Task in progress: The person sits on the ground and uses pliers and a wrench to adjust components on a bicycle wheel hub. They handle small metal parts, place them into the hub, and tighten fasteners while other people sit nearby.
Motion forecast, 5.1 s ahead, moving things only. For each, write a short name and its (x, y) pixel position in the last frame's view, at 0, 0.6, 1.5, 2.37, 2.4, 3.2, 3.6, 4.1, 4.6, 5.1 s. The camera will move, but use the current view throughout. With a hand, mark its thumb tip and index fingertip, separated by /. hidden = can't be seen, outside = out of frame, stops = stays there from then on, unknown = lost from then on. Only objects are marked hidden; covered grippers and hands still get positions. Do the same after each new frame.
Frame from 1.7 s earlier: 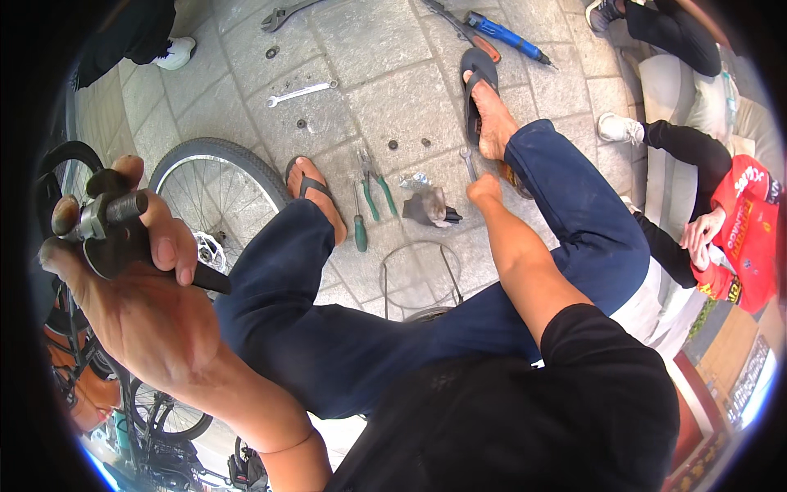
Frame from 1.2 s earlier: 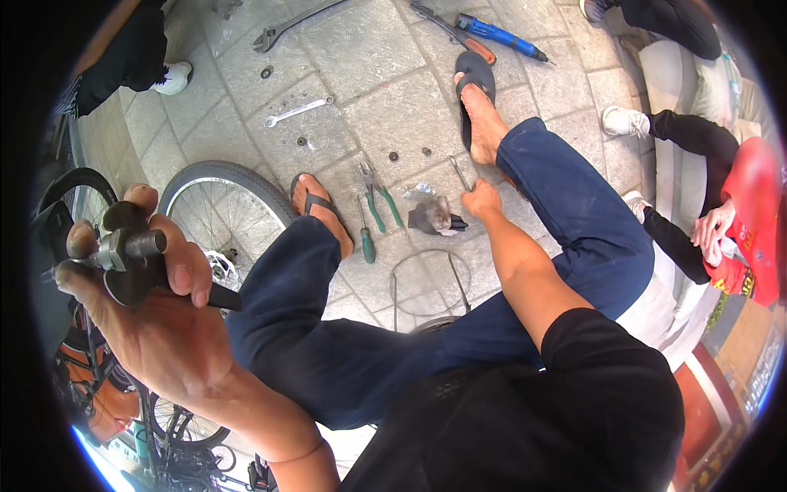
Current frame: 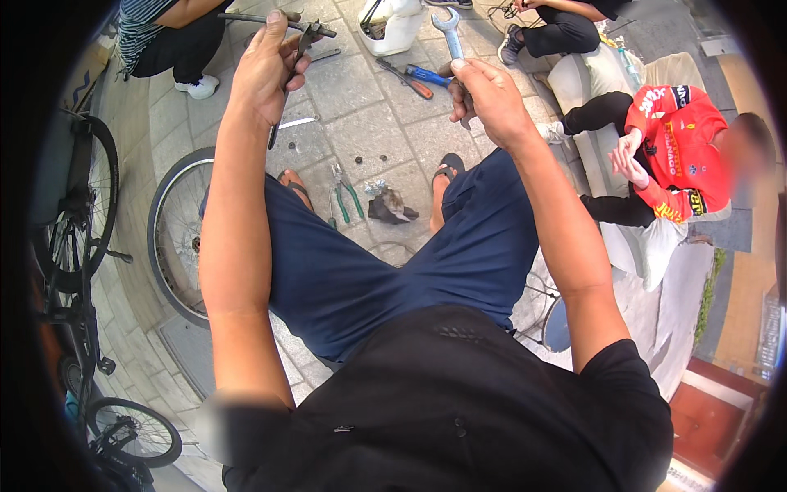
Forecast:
silver open-end wrench: (455, 52) (427, 75) (423, 62) (415, 92) (413, 92) (419, 101) (410, 124) (416, 153) (418, 153) (398, 129)
flat dark cone wrench: (284, 84) (327, 82) (326, 96) (331, 104) (331, 103) (367, 101) (356, 128) (364, 154) (367, 152) (359, 129)
dark threaded hub axle with nuts: (278, 23) (326, 26) (330, 37) (334, 49) (334, 51) (397, 73) (388, 98) (388, 123) (388, 118) (383, 97)
left hand: (281, 14)/(300, 24) (322, 12)/(345, 34) (333, 24)/(351, 48) (335, 38)/(350, 70) (335, 38)/(351, 72) (367, 101)/(372, 108) (347, 137)/(340, 164) (353, 161)/(343, 189) (361, 150)/(349, 179) (357, 133)/(350, 158)
right hand: (457, 65)/(443, 82) (429, 62)/(436, 63) (420, 53)/(429, 45) (397, 85)/(423, 93) (397, 85)/(423, 95) (421, 98)/(433, 129) (419, 121)/(423, 149) (419, 141)/(427, 168) (412, 132)/(422, 158) (406, 120)/(413, 141)

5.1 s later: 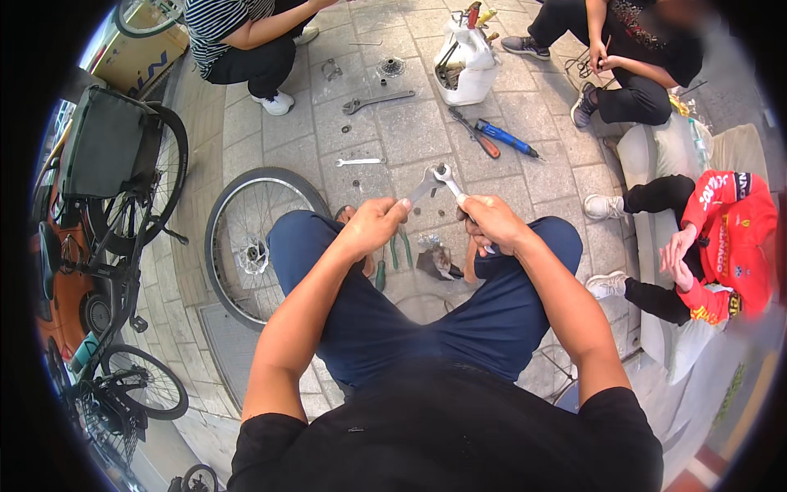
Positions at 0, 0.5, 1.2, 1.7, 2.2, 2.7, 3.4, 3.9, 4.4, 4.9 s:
silver open-end wrench: (457, 192) (458, 203) (452, 189) (440, 222) (462, 174) (442, 139) stops
flat dark cone wrench: (414, 196) (406, 216) (397, 172) (390, 187) (387, 197) (405, 220) (418, 182) stops
dark threaded hub axle with nuts: (440, 171) (428, 198) (430, 137) (421, 170) (408, 179) (410, 194) (419, 153) (409, 190) (408, 203) (408, 203)
left hand: (410, 204)/(401, 225) (424, 219)/(427, 220) (411, 173)/(411, 170) (418, 166)/(414, 174) (405, 175)/(401, 180) (411, 192)/(411, 196) (423, 154)/(416, 158) (418, 186)/(416, 194) (386, 143)/(381, 148) (330, 137)/(316, 125)
right hand: (458, 198)/(462, 220) (457, 235)/(469, 235) (454, 184)/(470, 184) (451, 205)/(466, 206) (479, 171)/(485, 165) (478, 181)/(485, 176) (473, 190)/(480, 187) (472, 193)/(479, 189) (447, 174)/(468, 175) (476, 194)/(493, 208)

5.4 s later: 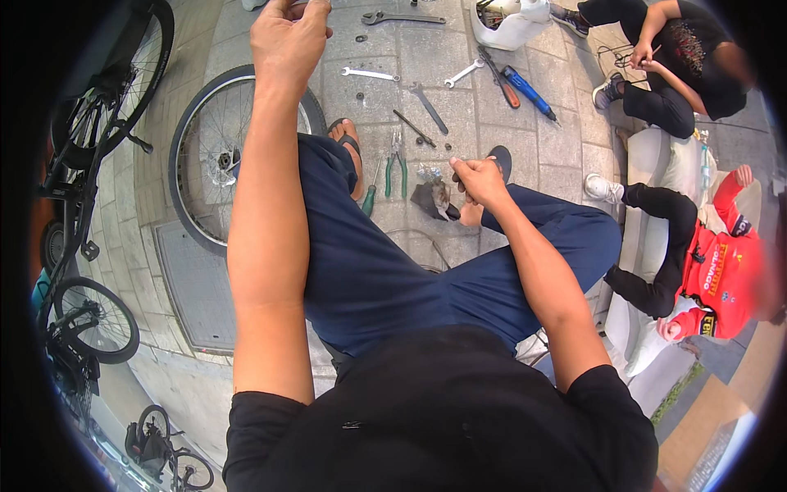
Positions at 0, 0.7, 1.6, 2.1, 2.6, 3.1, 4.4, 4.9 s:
small plastic bag of ball bearings: (429, 173) (429, 173) (429, 173) (429, 173) (429, 181) (440, 168) (431, 123) (497, 94)
left hand: outside outside outside (384, 2)/outside (418, 7)/outside (424, 9)/outside (448, 66)/(437, 52) (489, 77)/(482, 85)
right hand: (449, 176)/(457, 169) (440, 148)/(449, 129) (446, 149)/(455, 143) (444, 171)/(446, 167) (437, 185)/(440, 180) (445, 172)/(444, 169) (437, 125)/(434, 123) (498, 95)/(491, 67)

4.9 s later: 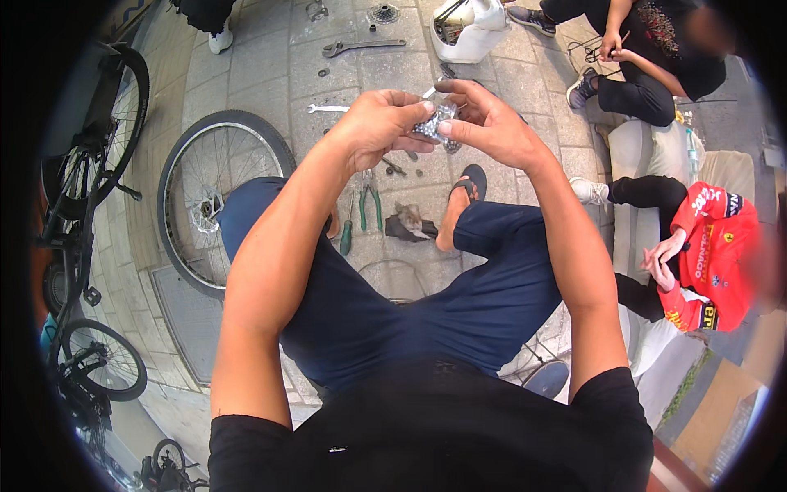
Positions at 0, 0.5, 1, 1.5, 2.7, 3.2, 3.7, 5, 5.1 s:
small plastic bag of ball bearings: (437, 124) (427, 92) (433, 94) (437, 104) (394, 107) (396, 107) (402, 99) (381, 99) (382, 99)
left hand: (432, 105)/(430, 113) (409, 78)/(418, 81) (407, 76)/(424, 87) (411, 95)/(421, 99) (389, 105)/(396, 111) (387, 108)/(397, 117) (392, 101)/(402, 109) (388, 107)/(399, 111) (387, 107)/(400, 113)
right hand: (442, 123)/(436, 93) (425, 113)/(429, 78) (436, 87)/(426, 89) (436, 86)/(430, 94) (405, 108)/(409, 114) (407, 108)/(409, 117) (404, 116)/(405, 113) (396, 107)/(398, 111) (395, 109)/(397, 113)

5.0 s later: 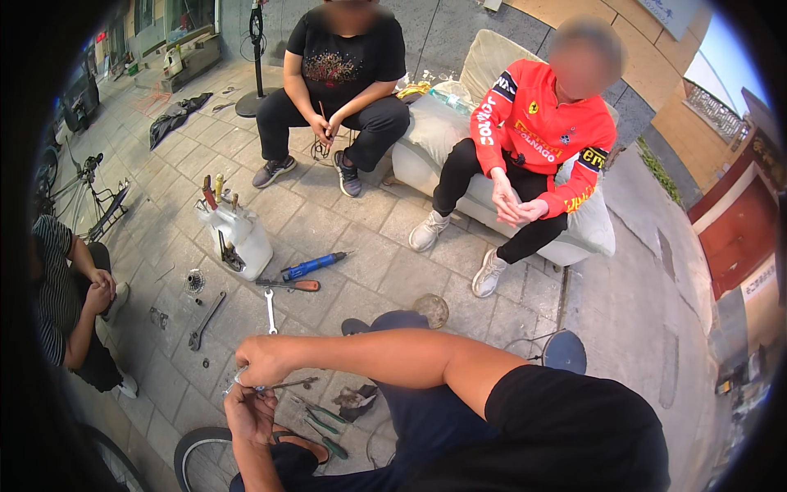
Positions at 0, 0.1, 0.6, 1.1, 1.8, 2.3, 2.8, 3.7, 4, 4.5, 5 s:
small plastic bag of ball bearings: (236, 384) (236, 384) (257, 365) (265, 374) (265, 367) (260, 368) (253, 377) (256, 380) (258, 371) stops
left hand: (245, 380)/(253, 375) (245, 381)/(254, 377) (259, 376)/(264, 366) (266, 379)/(270, 368) (265, 378)/(267, 372) (259, 374)/(262, 373) (246, 377)/(252, 374) (254, 384)/(258, 375) (244, 379)/(257, 368) (252, 375)/(259, 371) (255, 379)/(261, 373)
right hand: (247, 379)/(253, 374) (247, 381)/(254, 376) (250, 368)/(261, 366) (254, 375)/(262, 372) (257, 369)/(263, 367) (249, 363)/(258, 360) (239, 373)/(251, 370) (243, 376)/(257, 374) (244, 365)/(256, 365) (247, 357)/(256, 358) (245, 364)/(256, 362)

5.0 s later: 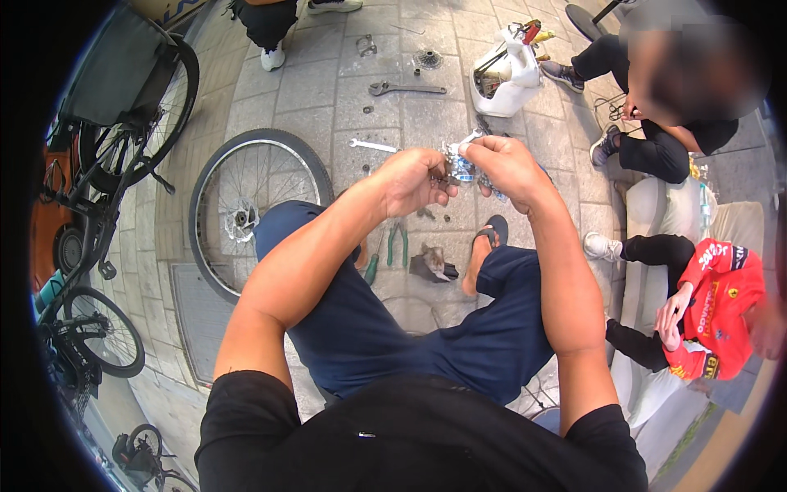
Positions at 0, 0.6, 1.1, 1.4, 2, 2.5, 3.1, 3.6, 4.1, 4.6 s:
small plastic bag of ball bearings: (462, 166) (469, 172) (472, 178) (470, 181) (470, 181) (471, 176) (462, 177) (465, 171) stops
left hand: (444, 165)/(455, 169) (456, 178)/(458, 181) (456, 180)/(460, 190) (457, 191)/(459, 193) (452, 182)/(459, 189) (449, 165)/(451, 174) (448, 170)/(450, 175) (449, 172)/(452, 178) (444, 172)/(450, 175) (447, 157)/(450, 163)
right hand: (461, 149)/(460, 158) (468, 152)/(465, 161) (469, 161)/(469, 173) (468, 166)/(466, 179) (466, 164)/(463, 175) (468, 161)/(465, 171) (460, 161)/(458, 173) (464, 151)/(461, 163) stops

